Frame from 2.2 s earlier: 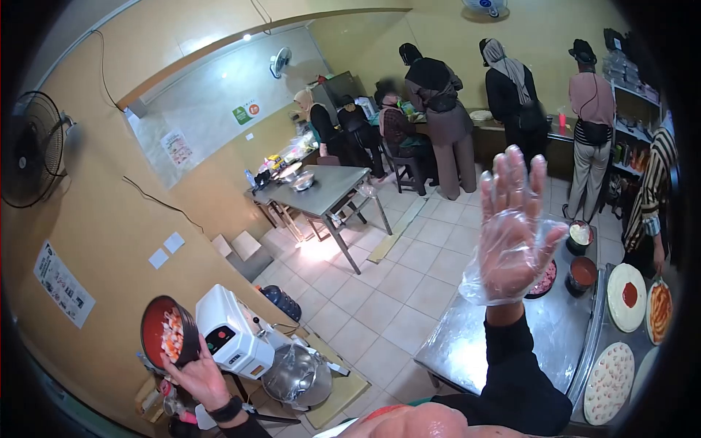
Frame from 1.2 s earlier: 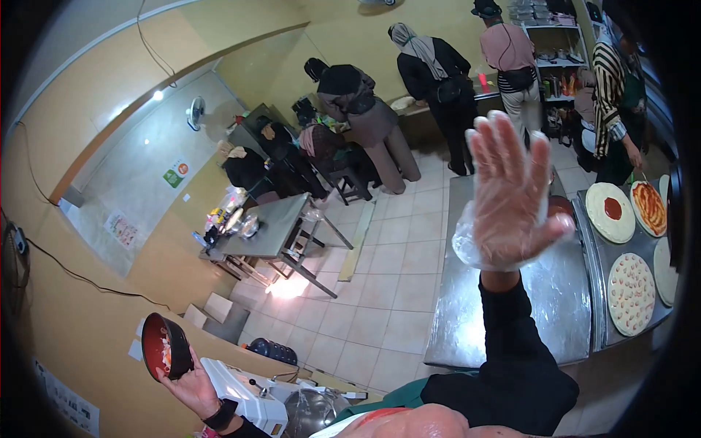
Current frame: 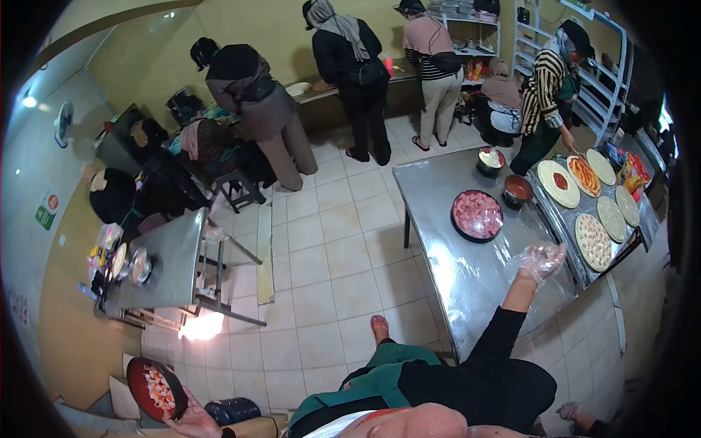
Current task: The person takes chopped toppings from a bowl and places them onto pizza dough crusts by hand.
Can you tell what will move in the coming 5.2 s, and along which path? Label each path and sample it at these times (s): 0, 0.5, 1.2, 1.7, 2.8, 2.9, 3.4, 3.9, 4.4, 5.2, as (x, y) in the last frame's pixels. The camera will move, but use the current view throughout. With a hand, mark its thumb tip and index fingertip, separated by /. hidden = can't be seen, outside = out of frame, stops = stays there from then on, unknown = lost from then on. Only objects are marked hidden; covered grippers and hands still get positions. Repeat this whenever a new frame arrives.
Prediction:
red and black bowl of chopped toppings: (157, 390) (216, 206) (240, 99) (315, 73) (428, 74) (431, 72) (461, 75) (484, 82) (503, 87) (505, 50)
left hand: (164, 408)/(161, 393) (208, 218)/(215, 214) (231, 103)/(235, 105) (305, 74)/(310, 77) (422, 64)/(425, 74) (425, 63)/(428, 72) (457, 68)/(459, 77) (482, 68)/(486, 80) (499, 56)/(503, 61) (455, 46)/(456, 48)
right hand: (566, 244)/(551, 258) (429, 171)/(422, 185) (429, 44)/(454, 40) (470, 88)/(470, 93) (433, 77)/(431, 83) (436, 75)/(434, 81) (465, 74)/(467, 83) (483, 87)/(484, 93) (506, 86)/(505, 90) (511, 50)/(509, 52)

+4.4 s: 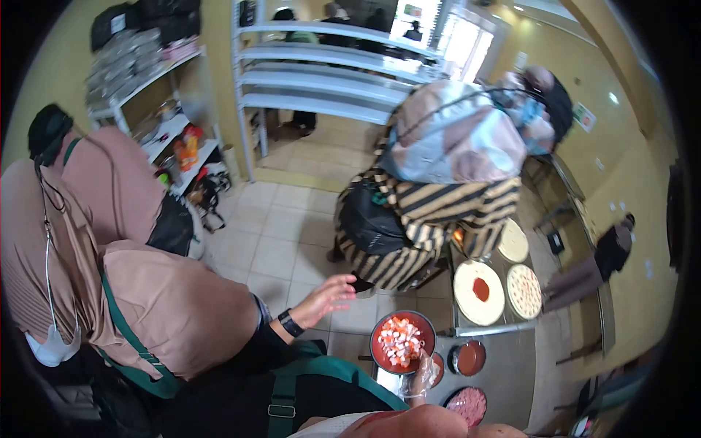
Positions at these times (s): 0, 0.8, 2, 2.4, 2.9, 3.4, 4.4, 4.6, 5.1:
red and black bowl of chopped toppings: (402, 342) (272, 169) (304, 118) (342, 110) (394, 103) (414, 111) (455, 144) stops
left hand: (344, 285)/(353, 278) (191, 279)/(194, 277) (269, 104)/(273, 109) (333, 101)/(339, 113) (386, 92)/(390, 104) (410, 100)/(414, 113) (456, 134)/(455, 146) stops
right hand: (424, 354)/(415, 347) (289, 164)/(282, 167) (313, 119)/(311, 123) (350, 111)/(356, 118) (402, 112)/(409, 114) (412, 103)/(423, 101) (454, 141)/(460, 143) (459, 137)/(461, 139) (461, 140)/(464, 143)

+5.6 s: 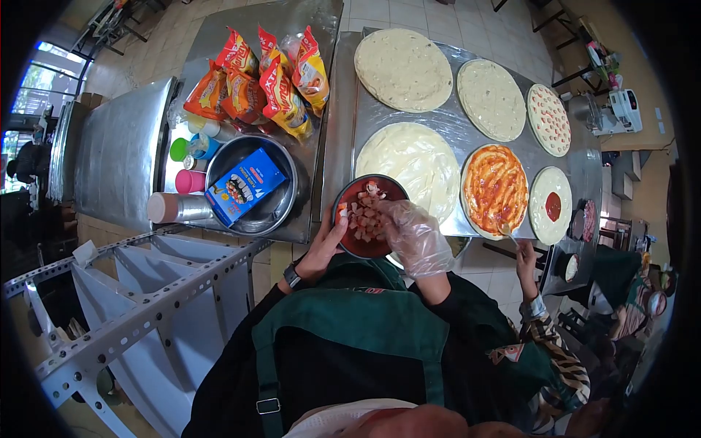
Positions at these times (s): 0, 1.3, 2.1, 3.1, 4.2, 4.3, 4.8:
red and black bowl of chopped toppings: (371, 216) (382, 222) (409, 224) (341, 221) (364, 204) (369, 208) (381, 224)
red and white topping piece: hidden hidden hidden (436, 159) (429, 136) stops
left hand: (341, 218)/(342, 199) (365, 222)/(365, 207) (391, 217)/(394, 206) (313, 223)/(319, 211) (333, 212)/(330, 189) (339, 216)/(334, 193) (357, 228)/(352, 209)
right hand: (390, 219)/(385, 207) (375, 235)/(379, 207) (413, 239)/(410, 225) (433, 167)/(432, 160) (390, 213)/(387, 201) (380, 230)/(378, 222) (368, 248)/(374, 244)

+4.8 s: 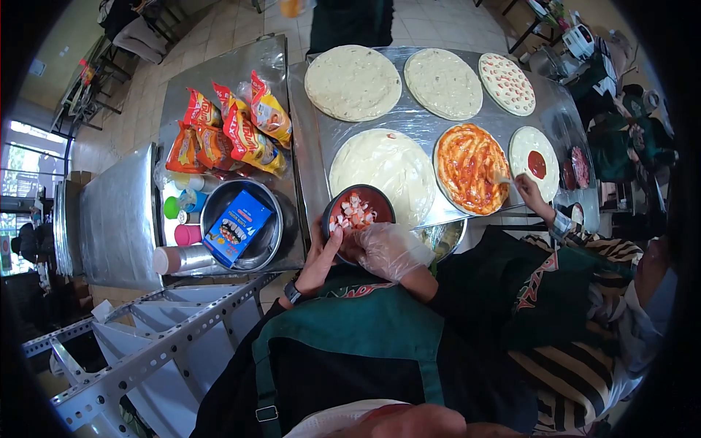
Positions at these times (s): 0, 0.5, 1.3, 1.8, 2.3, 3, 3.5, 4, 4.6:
red and black bowl of chopped toppings: (359, 222) (371, 226) (372, 223) (373, 221) (340, 204) (305, 212) (317, 201) (349, 192) (361, 198)
left hand: (334, 229)/(331, 218) (349, 228)/(348, 217) (346, 223)/(346, 211) (348, 222)/(347, 210) (312, 212)/(319, 204) (281, 224)/(285, 217) (291, 218)/(295, 205) (330, 212)/(322, 199) (344, 212)/(333, 202)
right hand: (353, 248)/(359, 244) (357, 255)/(353, 247) (379, 237)/(369, 215) (380, 230)/(374, 222) (409, 155)/(411, 152) (411, 144)/(408, 138) (420, 151)/(419, 148) (355, 209)/(345, 196) (367, 206)/(366, 200)

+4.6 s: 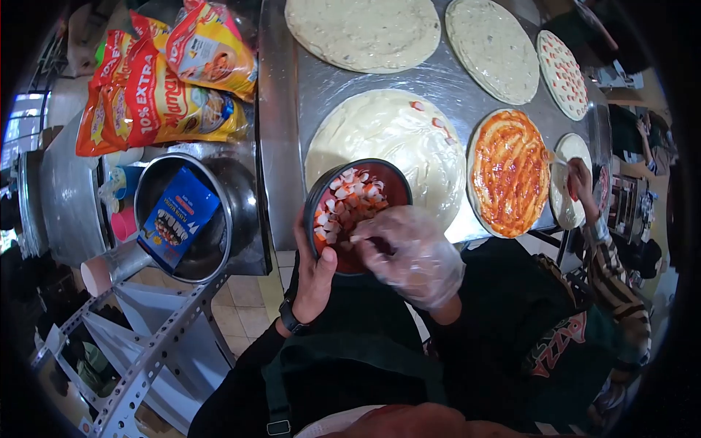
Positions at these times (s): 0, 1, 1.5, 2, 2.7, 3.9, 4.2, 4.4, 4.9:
red and black bowl of chopped toppings: (358, 216) (375, 201) (364, 215) (380, 221) (365, 218) (372, 222) (362, 224) stops
left hand: (326, 252)/(310, 208) (341, 240)/(319, 196) (337, 253)/(312, 207) (349, 246)/(331, 209) (325, 243)/(321, 213) (333, 264)/(323, 214) (328, 266)/(317, 218) (325, 270)/(314, 224) (324, 261)/(317, 218)
right hand: (369, 243)/(370, 233) (392, 238)/(389, 225) (364, 259)/(356, 241) (396, 266)/(390, 251) (459, 207)/(464, 194) (529, 220)/(526, 216) (370, 258)/(364, 250) (350, 270)/(341, 255) (362, 265)/(354, 252)

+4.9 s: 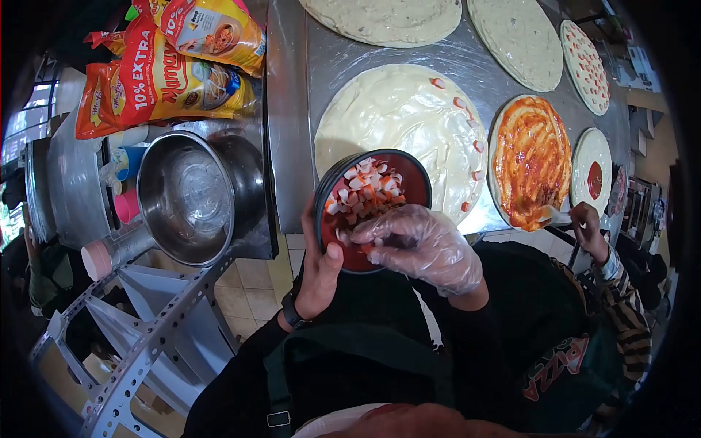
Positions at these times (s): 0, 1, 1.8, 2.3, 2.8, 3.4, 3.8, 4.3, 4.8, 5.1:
red and black bowl of chopped toppings: (372, 210) (312, 190) (297, 183) (282, 186) (269, 192) (249, 213) (250, 229) (241, 236) (278, 218) (275, 212)
left hand: (330, 249)/(325, 200) (264, 232)/(272, 198) (250, 222)/(262, 193) (246, 221)/(249, 188) (240, 227)/(241, 189) (226, 257)/(234, 206) (248, 277)/(240, 224) (226, 279)/(231, 229) (238, 258)/(250, 217) (231, 251)/(244, 218)
right hand: (373, 256)/(364, 240) (413, 79)/(410, 69) (386, 85)/(376, 75) (359, 105)/(349, 97) (321, 139)/(310, 131) (280, 221)/(274, 202) (283, 268)/(267, 253) (266, 278)/(244, 262) (271, 259)/(266, 245) (340, 142)/(338, 124)

